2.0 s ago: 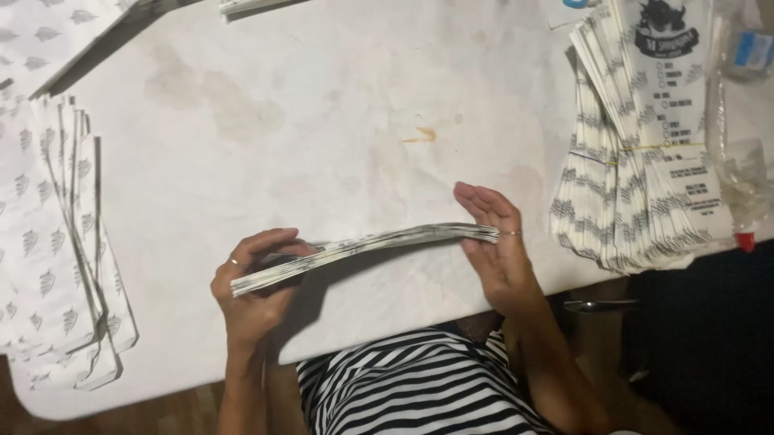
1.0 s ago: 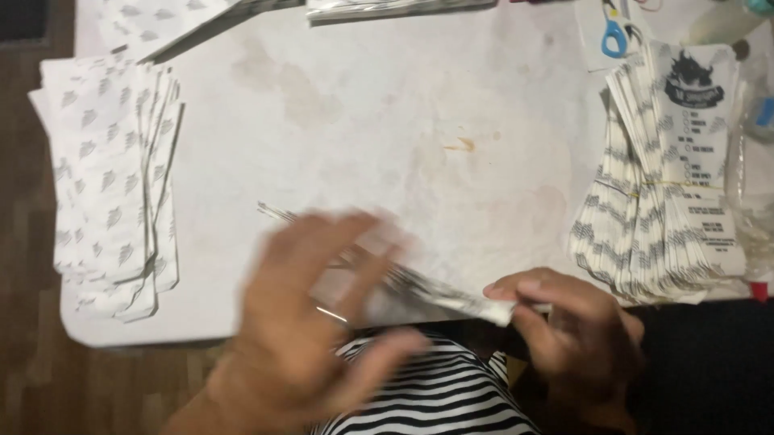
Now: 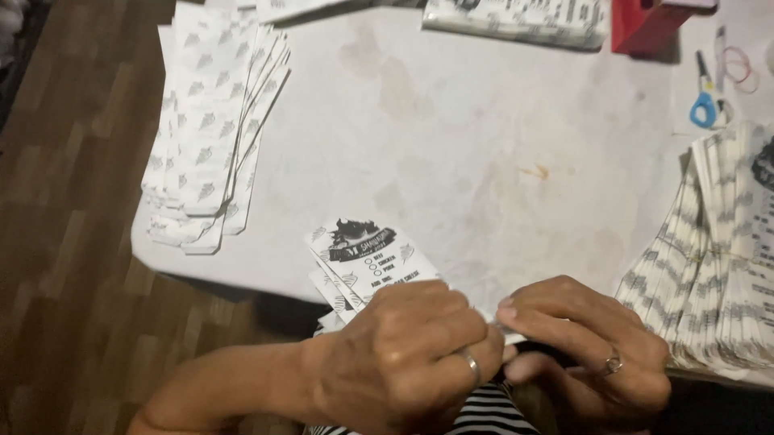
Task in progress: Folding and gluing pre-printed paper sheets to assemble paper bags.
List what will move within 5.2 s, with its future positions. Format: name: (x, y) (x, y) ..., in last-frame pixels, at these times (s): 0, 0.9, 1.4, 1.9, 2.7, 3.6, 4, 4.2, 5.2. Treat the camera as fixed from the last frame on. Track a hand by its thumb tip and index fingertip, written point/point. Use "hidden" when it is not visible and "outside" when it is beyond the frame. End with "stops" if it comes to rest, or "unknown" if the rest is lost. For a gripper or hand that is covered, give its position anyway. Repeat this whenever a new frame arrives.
stack of folded printed paper bags: (393, 284) (430, 243) outside outside outside outside outside outside outside
left hand: (483, 369)/(480, 367) (258, 143)/(250, 137) (247, 159)/(195, 119) stops
right hand: (511, 375)/(513, 321) (534, 181)/(511, 177) outside (344, 23)/outside (350, 1)/outside (350, 8)/outside (342, 12)/outside (340, 16)/outside outside

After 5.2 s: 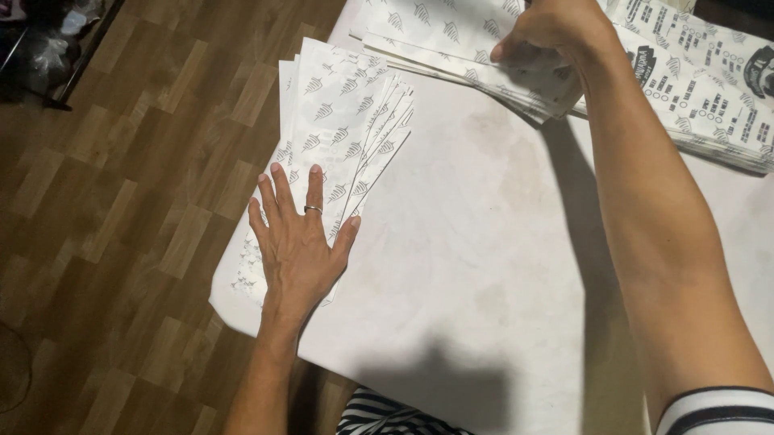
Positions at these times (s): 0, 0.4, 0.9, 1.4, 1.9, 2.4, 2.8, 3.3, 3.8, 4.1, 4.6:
stack of folded printed paper bags: (469, 36) (467, 32) (464, 26) (457, 27) (457, 26) (459, 30) (472, 51) (472, 51) hidden hidden hidden
pile of folded printed paper bags: (462, 70) (463, 48) (464, 14) (457, 14) (457, 14) (459, 20) (471, 46) (471, 46) hidden hidden hidden
loose pile of leaf-patterned paper sleeves: (324, 160) (324, 160) (324, 160) (324, 160) (324, 160) (324, 160) (320, 165) (332, 177) stops
leaf-patterned white paper sleeve: hidden hidden hidden hidden hidden (327, 142) (331, 161) (520, 222) (636, 306) (639, 302) (647, 309)
leaf-patterned white paper sleeve: hidden hidden hidden hidden hidden hidden hidden (457, 203) (551, 257) stops
left hand: (354, 217)/(313, 168) (354, 218)/(313, 169) (354, 219)/(313, 170) (354, 219)/(313, 168) (356, 216)/(316, 164) (354, 213)/(304, 161) (355, 231)/(325, 181) (518, 304)/(494, 252) (569, 391)/(579, 365) (579, 411)/(582, 395) (589, 414)/(582, 403)

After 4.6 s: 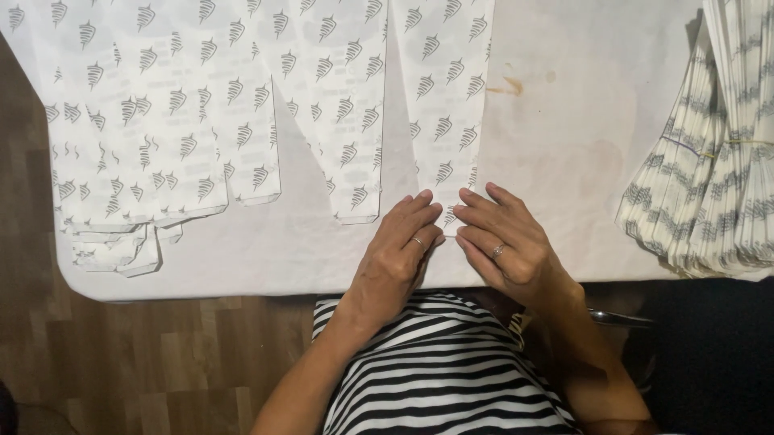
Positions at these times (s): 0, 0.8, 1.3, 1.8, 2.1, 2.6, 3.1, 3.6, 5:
leaf-patterned white paper sleeve: (447, 105) (441, 103) (433, 99) (601, 92) (602, 90) (602, 90) (602, 90) (602, 90) (643, 86)
leaf-patterned white paper sleeve: (348, 100) (348, 100) (348, 100) (361, 74) (446, 88) (458, 98) (458, 93) (466, 94) (575, 75)
left hand: (445, 235)/(439, 228) (431, 225)/(438, 223) (428, 219)/(437, 215) (380, 219)/(393, 178) (464, 210)/(478, 182) (464, 232)/(461, 218) (462, 219)/(458, 213) (460, 216)/(473, 194) (528, 201)/(550, 178)
right hand: (452, 239)/(457, 233) (461, 227)/(462, 222) (448, 223)/(445, 200) (573, 203)/(575, 179) (545, 202)/(543, 185) (474, 231)/(475, 222) (472, 218)/(479, 220) (529, 205)/(515, 203) (586, 205)/(584, 187)

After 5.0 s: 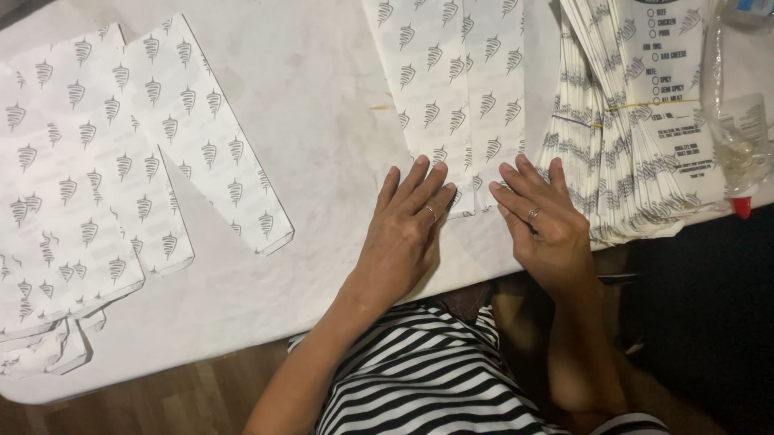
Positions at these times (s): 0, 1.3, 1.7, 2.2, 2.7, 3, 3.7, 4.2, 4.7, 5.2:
leaf-patterned white paper sleeve: (497, 91) (482, 84) (486, 102) stops
leaf-patterned white paper sleeve: (203, 133) (203, 133) (198, 138) (362, 112) (365, 119) stops
leaf-patterned white paper sleeve: (121, 157) (121, 157) (121, 157) (121, 157) (121, 157) (121, 157) (121, 157) (108, 175) (298, 128) (298, 135)
left hand: (440, 213)/(455, 187) (431, 219)/(449, 193) (282, 233)/(265, 193) (402, 203)/(389, 174) (399, 237)/(388, 215) (398, 238)/(393, 225) (386, 223)/(386, 214) (174, 243)/(160, 205) (357, 206)/(339, 176) (351, 246)/(342, 219)
right hand: (498, 204)/(490, 188) (462, 212)/(474, 188) (464, 211)/(474, 189) (461, 211)/(459, 193) (402, 241)/(405, 225) (404, 239)/(407, 228) (404, 221)/(408, 221) (411, 221)/(396, 216) (413, 226)/(396, 220) (407, 222)/(388, 216)

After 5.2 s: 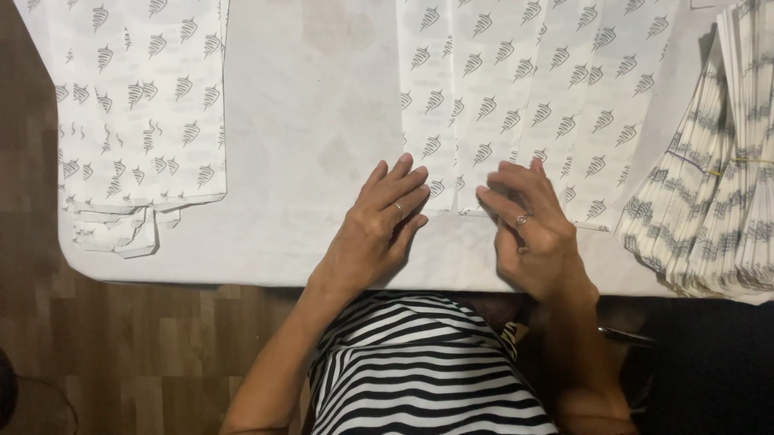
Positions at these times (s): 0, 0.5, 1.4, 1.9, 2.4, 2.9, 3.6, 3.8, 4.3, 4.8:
leaf-patterned white paper sleeve: (187, 89) (187, 89) (187, 89) (187, 89) (300, 90) (394, 87) (379, 91) (378, 92) stops
left hand: (431, 217)/(430, 189) (427, 216)/(429, 198) (432, 204)/(425, 197) (394, 195)/(407, 183) (363, 183)/(314, 140) (422, 194)/(391, 149) (380, 203)/(374, 169) (382, 206)/(375, 170) (388, 215)/(376, 179) (384, 212)/(380, 189)
right hand: (494, 210)/(479, 199) (436, 216)/(441, 206) (435, 207)/(444, 207) (436, 206)/(440, 201) (440, 211)/(440, 202) (443, 210)/(434, 200) (446, 206)/(433, 197) (440, 202)/(428, 194) (386, 219)/(389, 201) (388, 216)/(393, 208)

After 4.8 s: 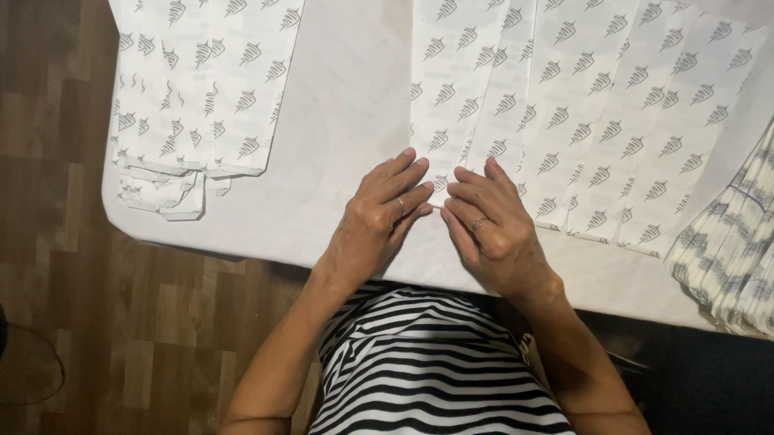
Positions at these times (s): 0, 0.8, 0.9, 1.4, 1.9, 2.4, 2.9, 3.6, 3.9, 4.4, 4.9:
leaf-patterned white paper sleeve: (246, 66) (246, 66) (246, 66) (246, 66) (246, 66) (337, 62) (393, 77) (374, 78) (372, 74) (371, 75) (360, 75)
left hand: (435, 207)/(434, 184) (421, 192)/(426, 180) (415, 191)/(425, 179) (369, 37)/outside (363, 138)/(339, 145) (396, 171)/(334, 114) (394, 161)/(388, 117) (371, 198)/(371, 176) (375, 201)/(374, 177) (375, 187)/(374, 175) (359, 180)/(368, 170)
right hand: (440, 212)/(446, 204) (443, 201)/(446, 199) (444, 202)/(447, 199) (452, 203)/(448, 201) (443, 202)/(443, 198) (444, 209)/(429, 191) (445, 208)/(430, 191) (384, 204)/(389, 191) (381, 207)/(392, 192) (385, 193)/(394, 191) (388, 191)/(392, 190)

